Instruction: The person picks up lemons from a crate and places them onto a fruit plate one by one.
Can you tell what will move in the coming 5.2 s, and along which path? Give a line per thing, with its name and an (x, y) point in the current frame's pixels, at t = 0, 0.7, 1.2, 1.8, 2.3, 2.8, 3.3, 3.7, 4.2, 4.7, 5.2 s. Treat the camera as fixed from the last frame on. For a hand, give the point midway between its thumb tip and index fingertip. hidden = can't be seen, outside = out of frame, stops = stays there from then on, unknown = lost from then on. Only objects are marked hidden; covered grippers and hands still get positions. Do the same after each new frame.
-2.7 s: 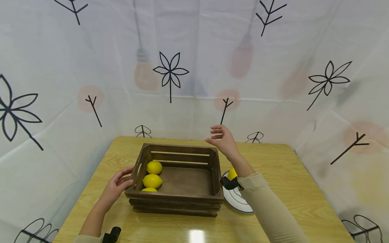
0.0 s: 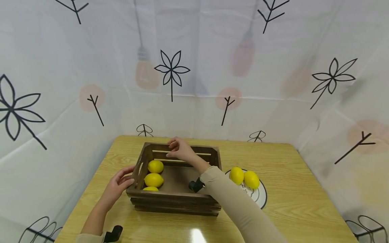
yellow lemon: (156, 167) (156, 167) (156, 167) (156, 167) (156, 167) (154, 167) (156, 168) (162, 171) (163, 171) (154, 166) (151, 166)
right hand: (172, 150) (165, 153) (159, 160) (161, 165) (160, 166) (160, 170) (162, 169) (167, 172) (167, 171) (158, 169) (154, 167)

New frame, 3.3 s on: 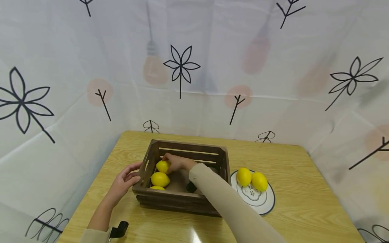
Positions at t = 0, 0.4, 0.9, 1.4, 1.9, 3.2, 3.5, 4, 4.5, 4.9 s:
yellow lemon: (163, 166) (169, 170) (170, 170) (162, 165) (158, 165) (178, 150) (185, 148) (199, 145) (213, 145) (224, 148)
right hand: (169, 167) (173, 170) (173, 170) (165, 168) (162, 166) (182, 149) (189, 148) (203, 144) (218, 143) (228, 147)

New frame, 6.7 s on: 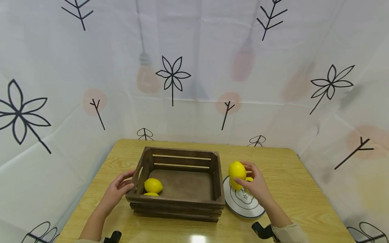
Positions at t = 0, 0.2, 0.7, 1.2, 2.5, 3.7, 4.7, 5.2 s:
yellow lemon: (237, 172) (237, 175) (237, 181) (234, 187) (231, 189) stops
right hand: (243, 172) (243, 174) (242, 181) (239, 188) (242, 182) (236, 165) (221, 152) (215, 149)

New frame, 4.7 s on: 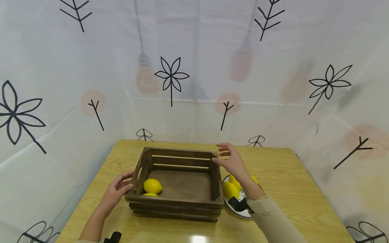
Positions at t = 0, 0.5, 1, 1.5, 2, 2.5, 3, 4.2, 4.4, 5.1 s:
right hand: (220, 153) (213, 149) (205, 145) (191, 146) (179, 147) (168, 153) (161, 161) (159, 179) (157, 180) (161, 184)

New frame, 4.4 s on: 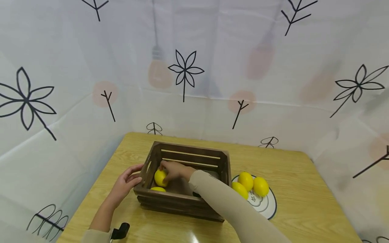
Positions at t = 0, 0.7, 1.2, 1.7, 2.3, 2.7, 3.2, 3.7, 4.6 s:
yellow lemon: (161, 178) (167, 180) (162, 174) (163, 160) (176, 151) (187, 149) (204, 150) (221, 150) (246, 161)
right hand: (166, 176) (170, 181) (166, 175) (167, 160) (180, 150) (192, 149) (210, 149) (227, 150) (251, 160)

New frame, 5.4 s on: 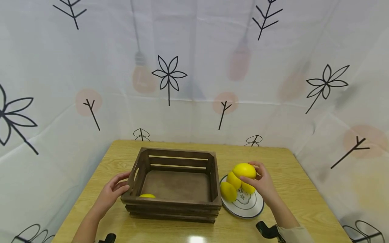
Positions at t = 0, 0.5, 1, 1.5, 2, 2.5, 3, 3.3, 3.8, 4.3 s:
yellow lemon: (244, 171) (250, 182) (255, 193) (252, 199) stops
right hand: (251, 170) (256, 180) (260, 192) (258, 197) (259, 198) (265, 192) (263, 184) (260, 179) (254, 172) (248, 166)

